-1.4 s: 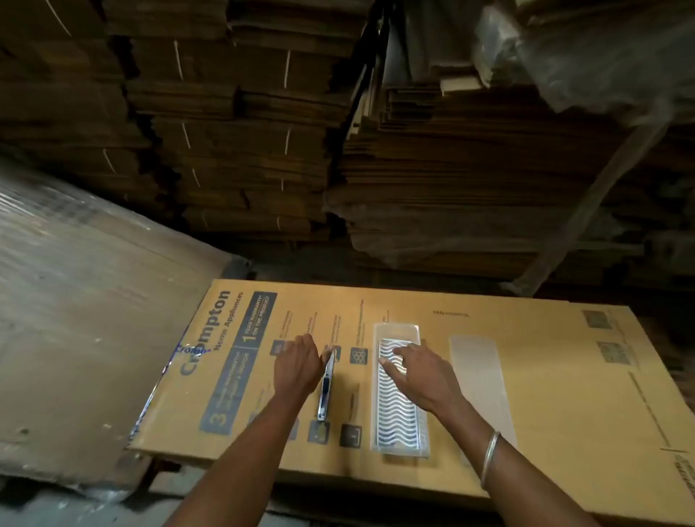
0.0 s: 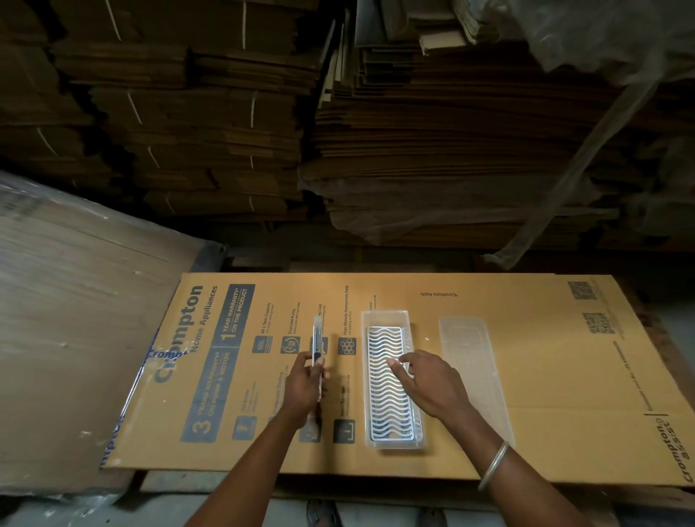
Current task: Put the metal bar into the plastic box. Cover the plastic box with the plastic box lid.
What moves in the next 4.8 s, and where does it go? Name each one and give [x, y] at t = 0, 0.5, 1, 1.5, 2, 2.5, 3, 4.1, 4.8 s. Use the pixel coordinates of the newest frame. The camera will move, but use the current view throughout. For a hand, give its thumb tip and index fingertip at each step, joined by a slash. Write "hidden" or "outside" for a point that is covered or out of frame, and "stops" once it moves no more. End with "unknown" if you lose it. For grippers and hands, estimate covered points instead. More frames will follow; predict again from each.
shiny metal bar: [317, 350] [321, 339] [327, 342] [330, 341] [384, 365] [389, 359] [389, 359] hidden hidden
translucent plastic box lid: [475, 378] [475, 378] [475, 378] [475, 378] [475, 378] [475, 378] [474, 378] [389, 378] [393, 379]
left hand: [322, 359]/[321, 361] [323, 351]/[330, 343] [328, 353]/[328, 328] [331, 352]/[341, 339] [380, 366]/[384, 381] [388, 380]/[386, 370] [379, 370]/[383, 366] [377, 444]/[363, 413] [374, 390]/[369, 314]
right hand: [392, 357]/[398, 358] [392, 352]/[396, 357] [395, 350]/[399, 357] [396, 352]/[400, 357] [430, 359]/[430, 366] [460, 366]/[458, 378] [445, 396]/[481, 370] [354, 396]/[397, 350] [409, 385]/[393, 317]

